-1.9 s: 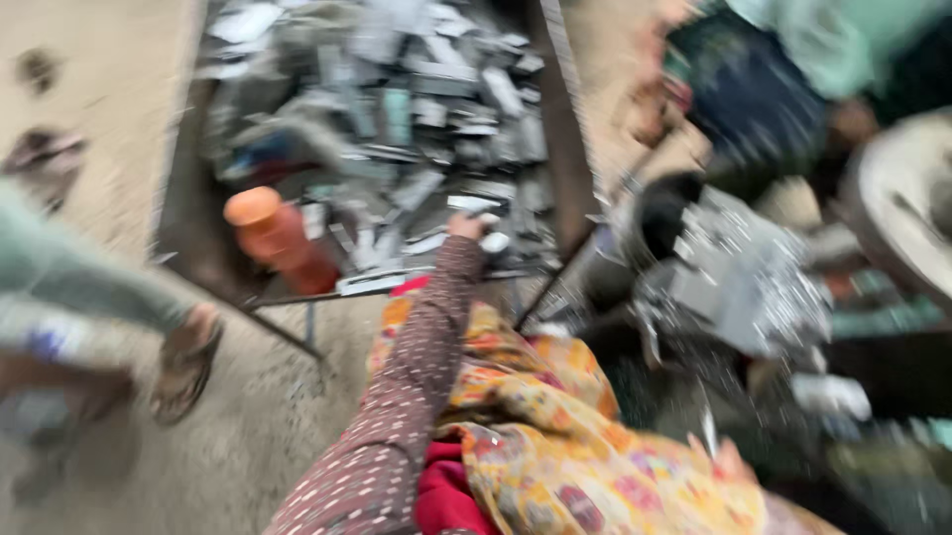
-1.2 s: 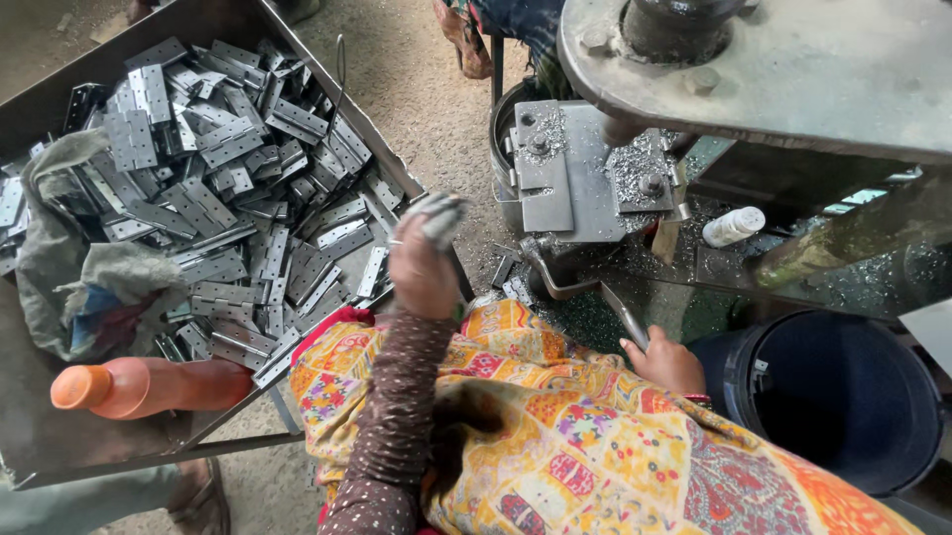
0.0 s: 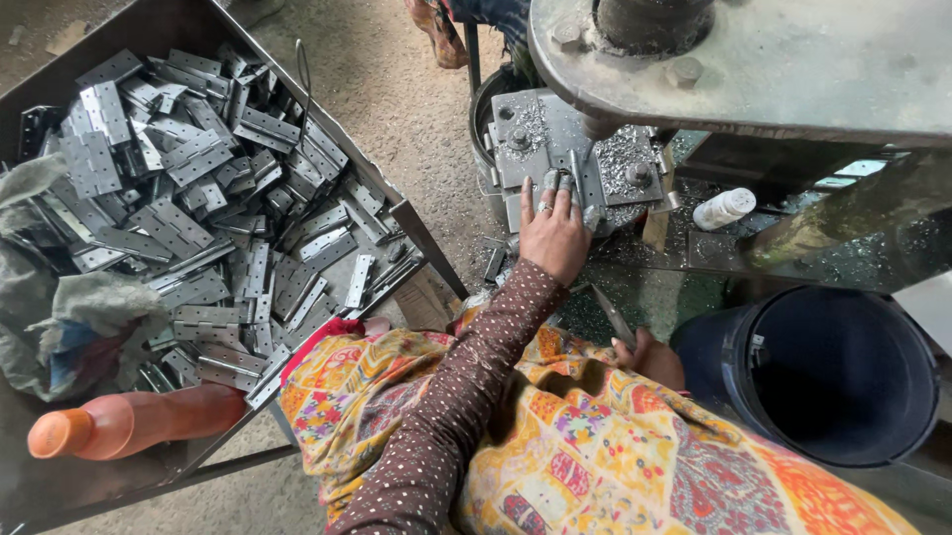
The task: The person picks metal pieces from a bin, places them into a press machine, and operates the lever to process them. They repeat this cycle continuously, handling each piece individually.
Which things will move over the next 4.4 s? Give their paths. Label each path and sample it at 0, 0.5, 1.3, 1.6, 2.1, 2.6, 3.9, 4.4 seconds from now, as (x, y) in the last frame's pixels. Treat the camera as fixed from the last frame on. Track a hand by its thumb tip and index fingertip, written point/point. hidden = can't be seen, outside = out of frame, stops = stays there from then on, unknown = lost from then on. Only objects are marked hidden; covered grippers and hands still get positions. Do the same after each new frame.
steel butt hinge: (577, 180) (577, 166) (579, 159) (578, 144) (574, 142) (564, 124) stops
left hand: (580, 222)/(569, 198) (581, 202)/(572, 187) (575, 200)/(574, 177) (573, 187)/(574, 169) (567, 190)/(571, 172) (564, 173)/(566, 164) (573, 184)/(575, 166) (569, 184)/(573, 166)

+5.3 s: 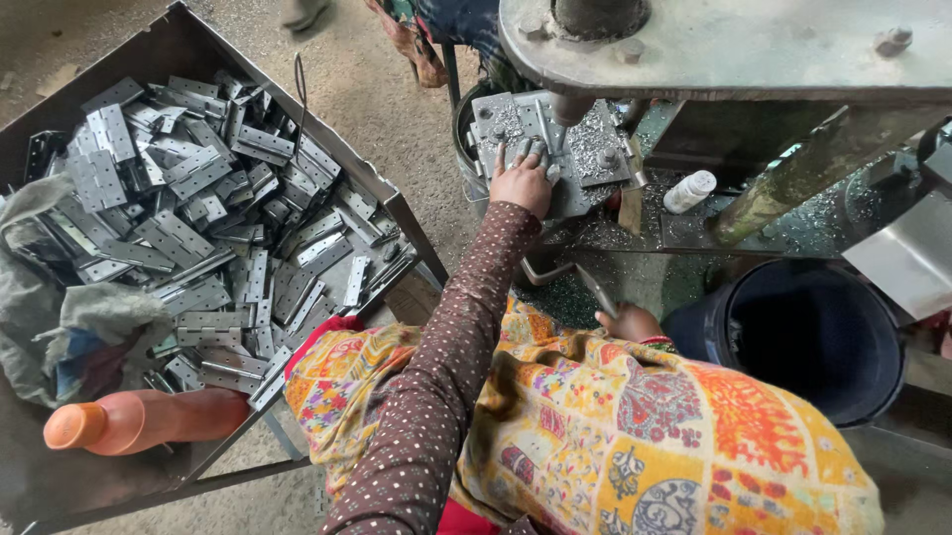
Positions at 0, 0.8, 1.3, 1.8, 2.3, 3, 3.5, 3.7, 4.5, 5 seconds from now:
steel butt hinge: (540, 125) (539, 124) (538, 124) (538, 122) (535, 120) (536, 119) (537, 115) (535, 120) (564, 183) (526, 166)
left hand: (542, 173)/(544, 167) (543, 173)/(545, 163) (542, 172)/(543, 163) (540, 171)/(542, 164) (537, 172)/(538, 160) (540, 167)/(540, 161) (539, 167)/(540, 161) (541, 168)/(539, 159) (553, 207)/(550, 202) (534, 187)/(528, 161)
right hand: (595, 313)/(613, 312) (601, 311)/(622, 318) (600, 307)/(627, 313) (597, 310)/(618, 320) (595, 313)/(614, 314) (595, 313)/(612, 315) (592, 315)/(611, 314) (596, 308)/(620, 307) (600, 298)/(626, 298) (602, 298)/(629, 299)

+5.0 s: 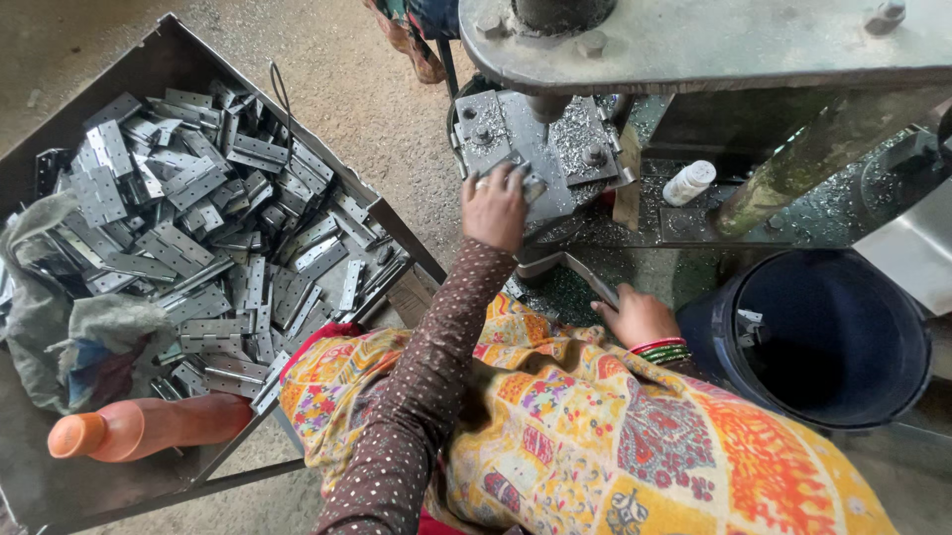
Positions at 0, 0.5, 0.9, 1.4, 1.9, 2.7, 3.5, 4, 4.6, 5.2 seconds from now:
steel butt hinge: (513, 171) (518, 182) (537, 190) (536, 169) (537, 167) (529, 147) (526, 129) stops
left hand: (522, 192)/(515, 166) (529, 221)/(504, 195) (546, 219)/(526, 187) (539, 196)/(532, 183) (541, 197)/(531, 177) (533, 191)/(529, 180) (532, 180)/(530, 165) (494, 212)/(496, 190) (306, 273)/(291, 269) (349, 282)/(338, 269)

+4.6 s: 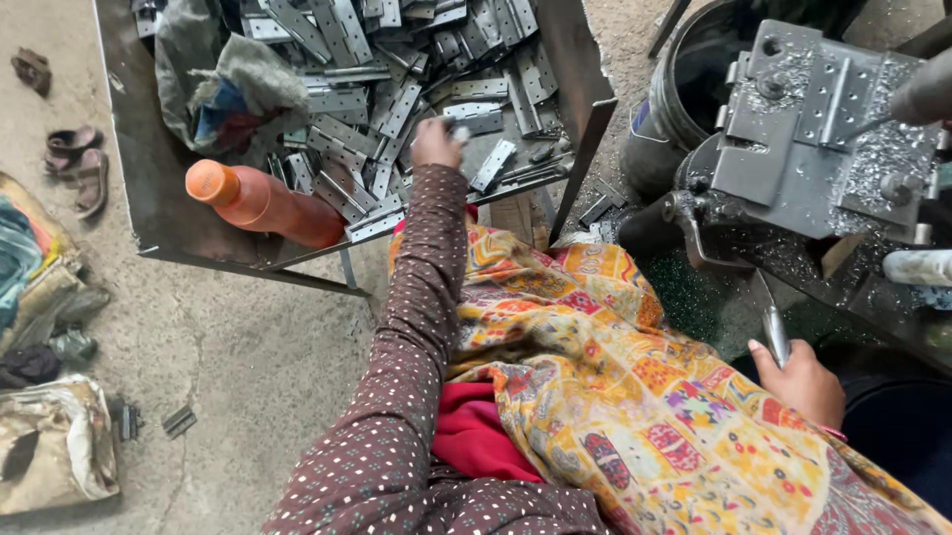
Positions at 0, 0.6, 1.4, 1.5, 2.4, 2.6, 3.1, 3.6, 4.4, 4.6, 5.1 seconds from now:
steel butt hinge: (492, 165) (487, 159) (539, 178) (621, 210) (808, 319) (807, 326) (810, 322) (817, 184) (818, 171) stops
metal machine lever handle: (773, 327) (773, 323) (805, 324) (823, 324) hidden hidden (840, 354) (804, 322) (776, 323) (757, 332) (757, 320)
left hand: (462, 136)/(449, 123) (493, 166)/(489, 147) (551, 195)/(549, 169) (627, 237)/(634, 199) (776, 310)/(806, 281) (791, 310)/(808, 280) (776, 354)/(800, 345) (794, 241)/(817, 218) (803, 207)/(801, 184) (802, 211)/(800, 184) (805, 203)/(803, 181)
right hand: (754, 344)/(782, 358) (755, 343)/(781, 358) (781, 340)/(823, 316) (795, 339)/(832, 315) (839, 335)/(828, 316) (838, 338)/(828, 319) (842, 336)/(826, 322) (794, 337)/(820, 321) (764, 351)/(787, 364) (751, 348)/(769, 359) (741, 345)/(760, 358)

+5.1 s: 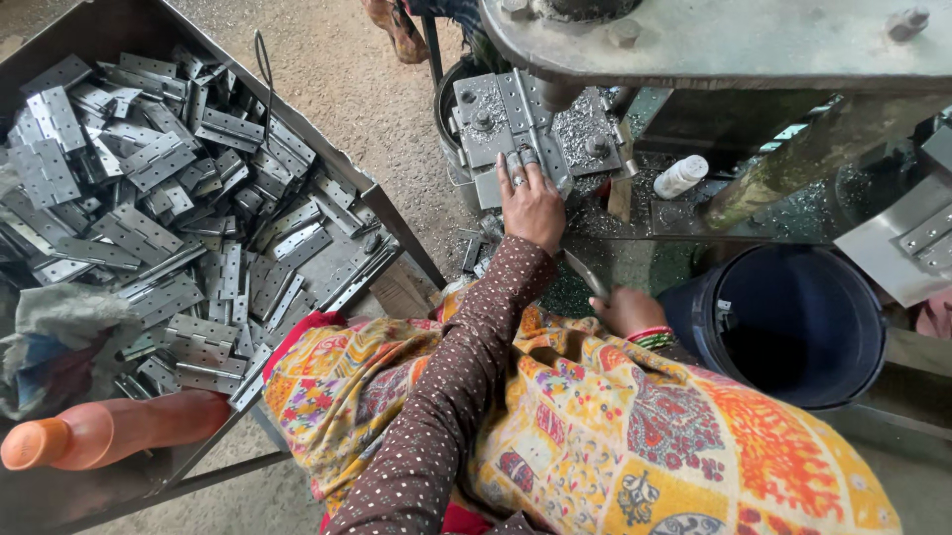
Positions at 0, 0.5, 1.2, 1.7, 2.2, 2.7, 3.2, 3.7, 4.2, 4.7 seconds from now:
steel butt hinge: (537, 159) (538, 156) (538, 143) (531, 131) (527, 113) (555, 169) (532, 158) (521, 189) (541, 155) (544, 157)
left hand: (543, 187)/(536, 172) (542, 191)/(535, 178) (539, 176)/(535, 163) (533, 174)/(530, 165) (527, 153)/(529, 154) (547, 214)/(545, 201) (546, 178)/(537, 165) (535, 213)/(512, 176) (560, 184)/(535, 156) (555, 189)/(541, 174)
right hand: (591, 305)/(612, 307) (593, 306)/(612, 303) (595, 304)/(620, 299) (586, 312)/(604, 309) (584, 318)/(596, 303) (598, 286)/(621, 270) (600, 287)/(618, 279) (595, 289)/(614, 288) (595, 299)/(614, 300) (591, 299)/(612, 302)

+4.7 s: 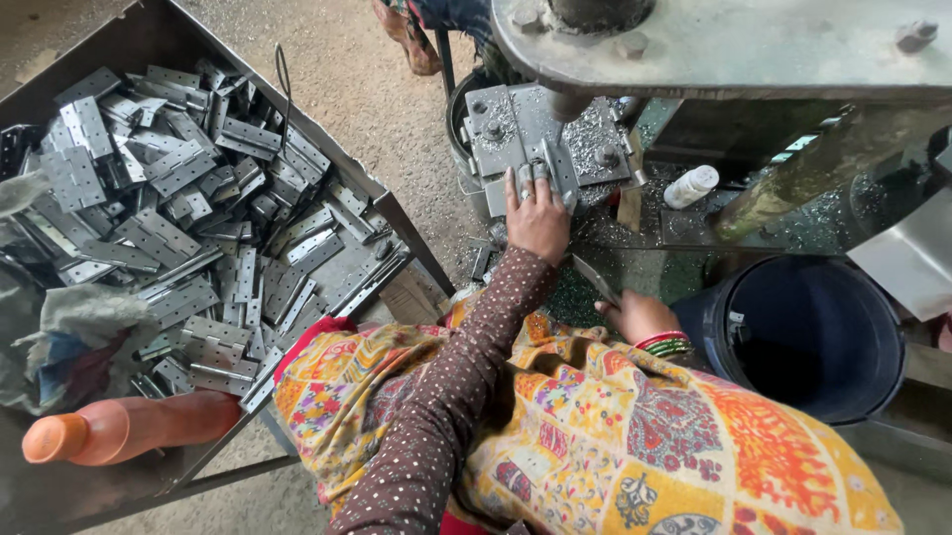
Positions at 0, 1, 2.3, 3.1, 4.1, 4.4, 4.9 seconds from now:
steel butt hinge: (550, 168) (547, 163) (538, 117) (541, 111) (526, 130) stops
metal machine lever handle: (599, 285) (601, 308) (607, 294) (604, 292) (600, 291) (595, 292) (596, 301)
left hand: (561, 200)/(547, 185) (551, 192)/(545, 183) (548, 165)/(541, 162) (546, 168)/(545, 162) (275, 265)/(259, 244) (303, 257)/(292, 235) (289, 252)/(286, 229)

